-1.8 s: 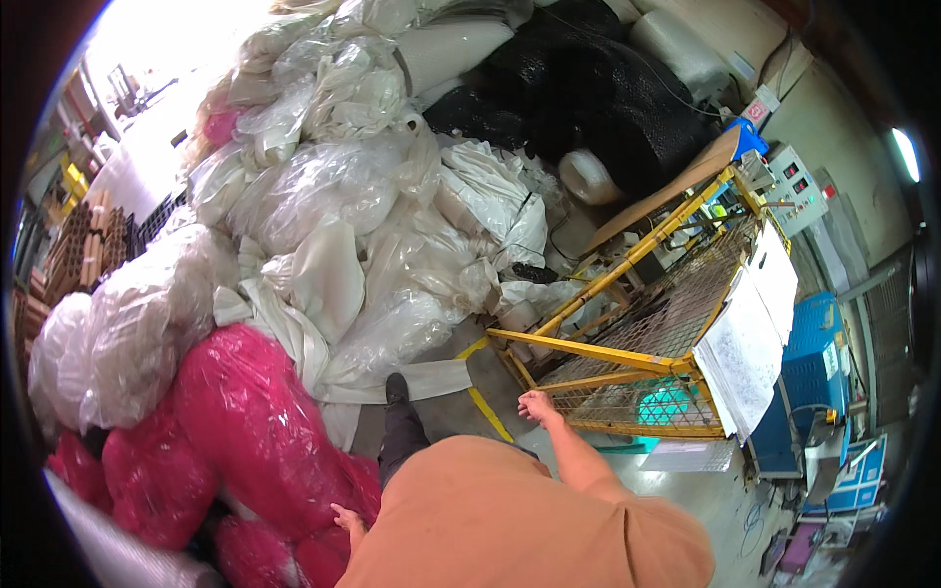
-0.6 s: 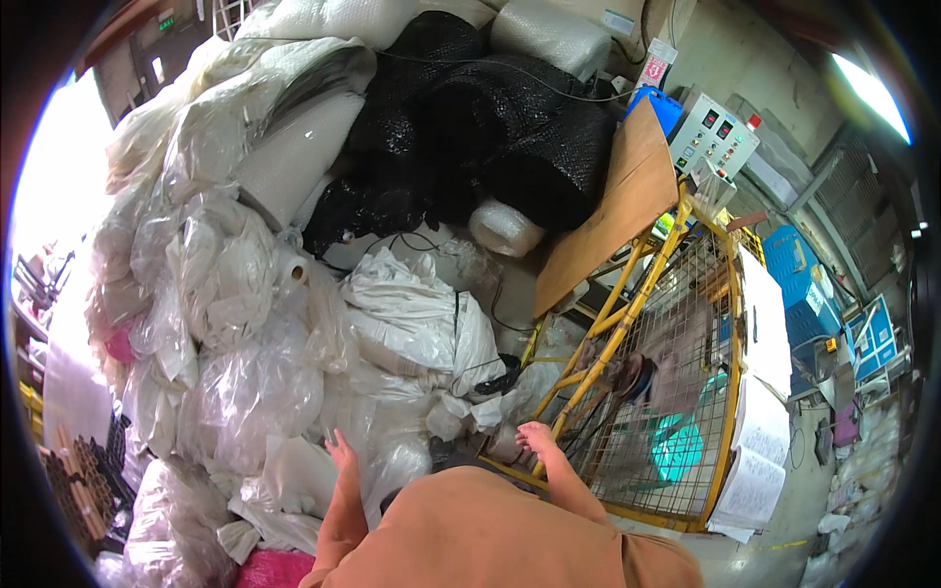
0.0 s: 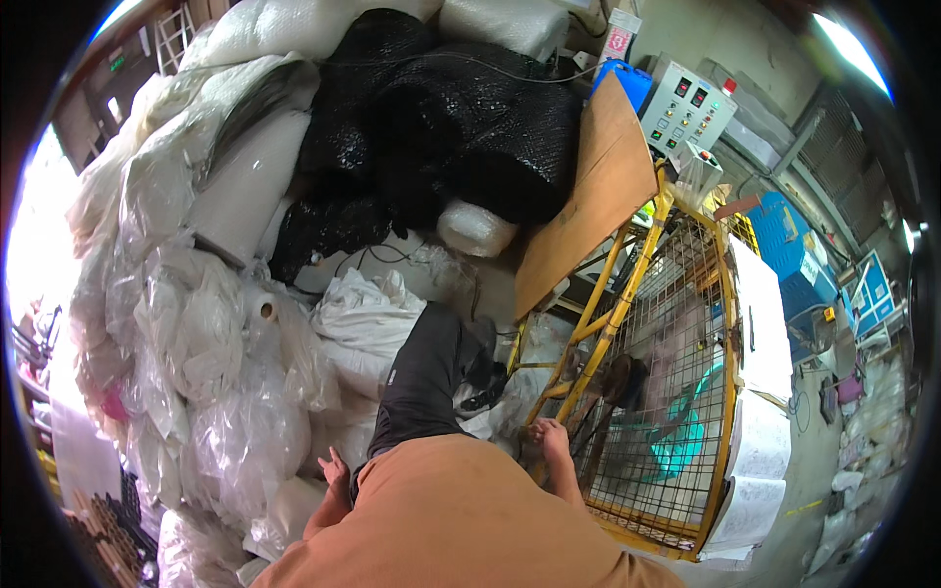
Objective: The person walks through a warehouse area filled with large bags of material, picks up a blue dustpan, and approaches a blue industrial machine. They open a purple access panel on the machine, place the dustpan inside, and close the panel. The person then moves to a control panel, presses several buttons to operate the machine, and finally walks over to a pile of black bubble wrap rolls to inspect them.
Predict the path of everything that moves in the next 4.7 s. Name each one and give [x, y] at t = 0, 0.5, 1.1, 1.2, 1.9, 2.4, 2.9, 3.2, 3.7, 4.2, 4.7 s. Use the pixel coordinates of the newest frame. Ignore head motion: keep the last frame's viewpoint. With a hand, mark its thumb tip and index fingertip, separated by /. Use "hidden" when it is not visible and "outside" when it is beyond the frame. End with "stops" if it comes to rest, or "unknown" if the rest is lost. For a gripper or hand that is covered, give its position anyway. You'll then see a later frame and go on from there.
large black bubble wrap roll: [438, 118] [438, 118] [438, 118] [438, 118] [450, 105] [450, 99] [448, 83] [438, 101] [435, 111] [427, 113] [427, 110]
left hand: [338, 456]/[326, 445] [375, 364]/[351, 368] [391, 257]/[380, 263] [402, 220]/[398, 223] [442, 104]/[430, 108] [443, 102]/[438, 103] [440, 65]/[425, 63] [397, 90]/[384, 95] [381, 149]/[374, 156] [378, 169]/[371, 174] [382, 163]/[372, 172]
right hand: [543, 421]/[537, 419] [558, 324]/[554, 325] [528, 186]/[523, 188] [526, 180]/[521, 183] [518, 156]/[516, 161] [516, 156]/[514, 161] [519, 123]/[518, 129] [502, 91]/[511, 89] [486, 80]/[495, 78] [477, 69]/[479, 66] [481, 59]/[491, 59]

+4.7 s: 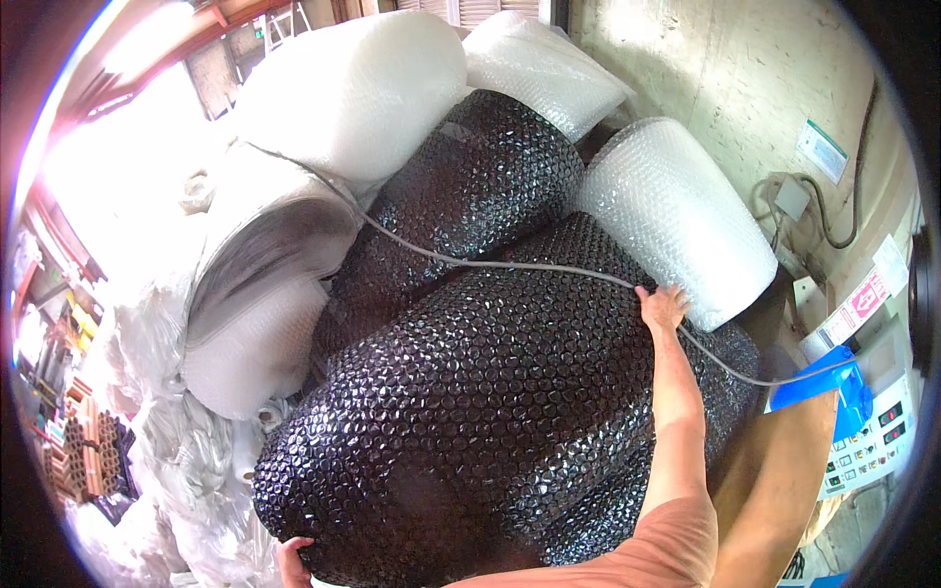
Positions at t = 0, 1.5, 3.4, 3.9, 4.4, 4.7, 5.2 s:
large black bubble wrap roll: [463, 415] [327, 518] outside stops
left hand: [303, 546]/[300, 533] [330, 535]/[329, 528] outside outside outside outside outside
right hand: [638, 287]/[659, 286] [409, 305]/[426, 287] [381, 564]/[384, 558] [384, 583]/[389, 577] [367, 570]/[372, 562] [355, 576]/[361, 567] outside/[285, 586]

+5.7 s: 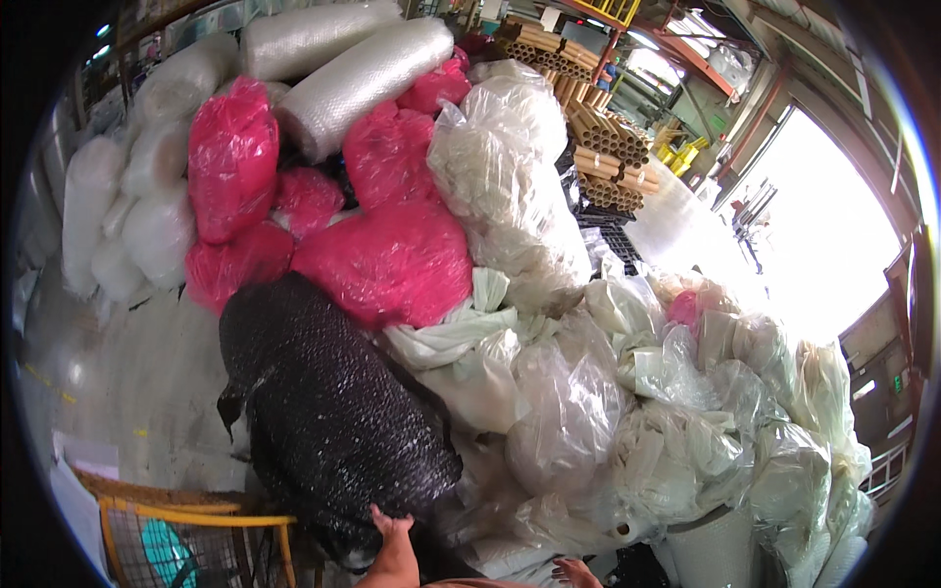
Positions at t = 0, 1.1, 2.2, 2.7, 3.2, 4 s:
large black bubble wrap roll: [338, 412] [280, 367] [265, 261] [245, 246] [250, 234] [256, 219]
left hand: [369, 504]/[381, 498] [181, 286]/[193, 286] [167, 282]/[150, 284] [184, 229]/[185, 235] [191, 208]/[192, 217] [184, 226]/[193, 233]
right hand: [556, 557]/[554, 561] [448, 448]/[459, 446] [291, 201]/[311, 171] [289, 177]/[308, 159] [273, 154]/[295, 139] [180, 214]/[191, 200]

